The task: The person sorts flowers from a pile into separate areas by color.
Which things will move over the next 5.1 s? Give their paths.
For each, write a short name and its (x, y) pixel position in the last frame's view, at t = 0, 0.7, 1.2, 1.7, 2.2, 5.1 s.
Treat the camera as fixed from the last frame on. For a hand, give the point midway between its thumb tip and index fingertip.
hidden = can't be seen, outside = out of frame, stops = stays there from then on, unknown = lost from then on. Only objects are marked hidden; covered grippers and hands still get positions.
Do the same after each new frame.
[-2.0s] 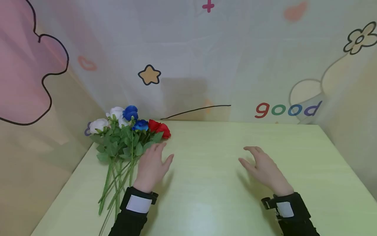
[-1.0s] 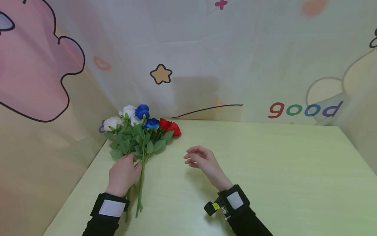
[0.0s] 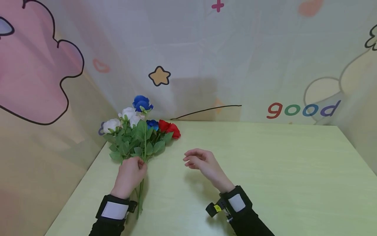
blue rose with thick green stem: (145, 140) (196, 133) (223, 136) (233, 141) (238, 141) (322, 165)
left hand: (151, 163) (199, 151) (224, 157) (233, 164) (236, 166) (253, 167)
right hand: (189, 153) (222, 150) (235, 147) (234, 148) (235, 149) (320, 167)

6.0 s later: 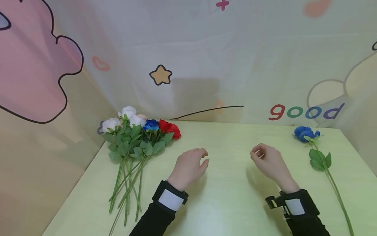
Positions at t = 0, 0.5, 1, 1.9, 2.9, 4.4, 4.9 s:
white rose: (123, 148) (123, 148) (123, 148) (124, 149) (120, 140) (152, 131) (165, 125)
left hand: (209, 155) (173, 158) (138, 164) (135, 168) (133, 154) (163, 141) (174, 135)
right hand: (249, 150) (208, 151) (177, 156) (168, 160) (172, 157) (179, 155) (175, 158)

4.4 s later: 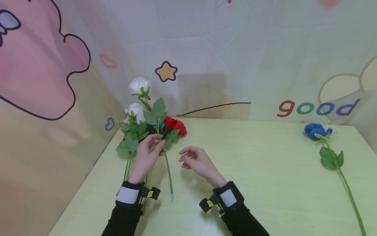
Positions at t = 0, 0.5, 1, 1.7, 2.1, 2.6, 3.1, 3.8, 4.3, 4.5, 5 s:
white rose: (157, 128) (170, 122) (170, 126) (174, 128) (181, 129) (209, 134) (259, 145) (293, 155) (298, 161) (297, 161) (289, 162)
left hand: (168, 138) (179, 132) (180, 134) (179, 132) (180, 133) (200, 139) (219, 149) (221, 153) stops
right hand: (184, 153) (181, 155) (180, 156) (182, 155) (189, 158) (216, 165) (260, 176) (291, 182) (299, 185) (297, 181) (290, 183)

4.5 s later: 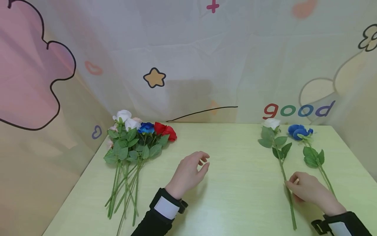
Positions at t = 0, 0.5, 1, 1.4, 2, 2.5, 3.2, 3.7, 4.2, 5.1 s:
white rose: (280, 161) (273, 162) (269, 161) stops
left hand: (211, 158) (212, 158) (211, 157) (208, 157) (203, 158) (182, 161) (149, 165) (137, 170) (143, 176) (143, 177)
right hand: (283, 180) (277, 182) (273, 176) (252, 159) (227, 153) (202, 155) (174, 159) (171, 163) (171, 162) (173, 160)

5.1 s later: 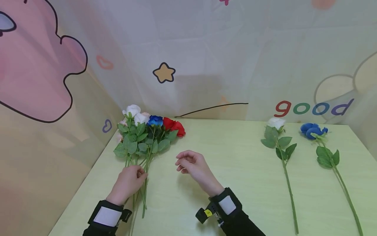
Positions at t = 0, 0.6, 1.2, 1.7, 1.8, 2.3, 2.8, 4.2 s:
two-tone blue rose with thin stem: (148, 154) (155, 152) (165, 140) (188, 128) (194, 125) (196, 124) (198, 128) (202, 133)
left hand: (152, 172) (156, 167) (166, 161) (193, 151) (197, 149) (203, 146) (206, 147) (206, 143)
right hand: (181, 156) (183, 155) (191, 153) (211, 158) (213, 160) (211, 163) (205, 169) (213, 168)

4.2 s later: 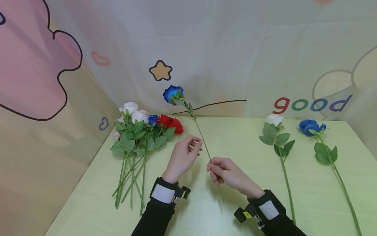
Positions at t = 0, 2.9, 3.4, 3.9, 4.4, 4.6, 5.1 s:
blue rose with thick green stem: (332, 161) (332, 161) (323, 163) (325, 160) (321, 158) stops
two-tone blue rose with thin stem: (200, 131) (331, 158) (334, 157) (338, 155) (334, 154) stops
left hand: (204, 141) (211, 148) (211, 149) (211, 150) (207, 151) (205, 150) (197, 150)
right hand: (211, 166) (325, 175) (328, 179) (330, 177) (330, 169) (320, 164) (292, 160)

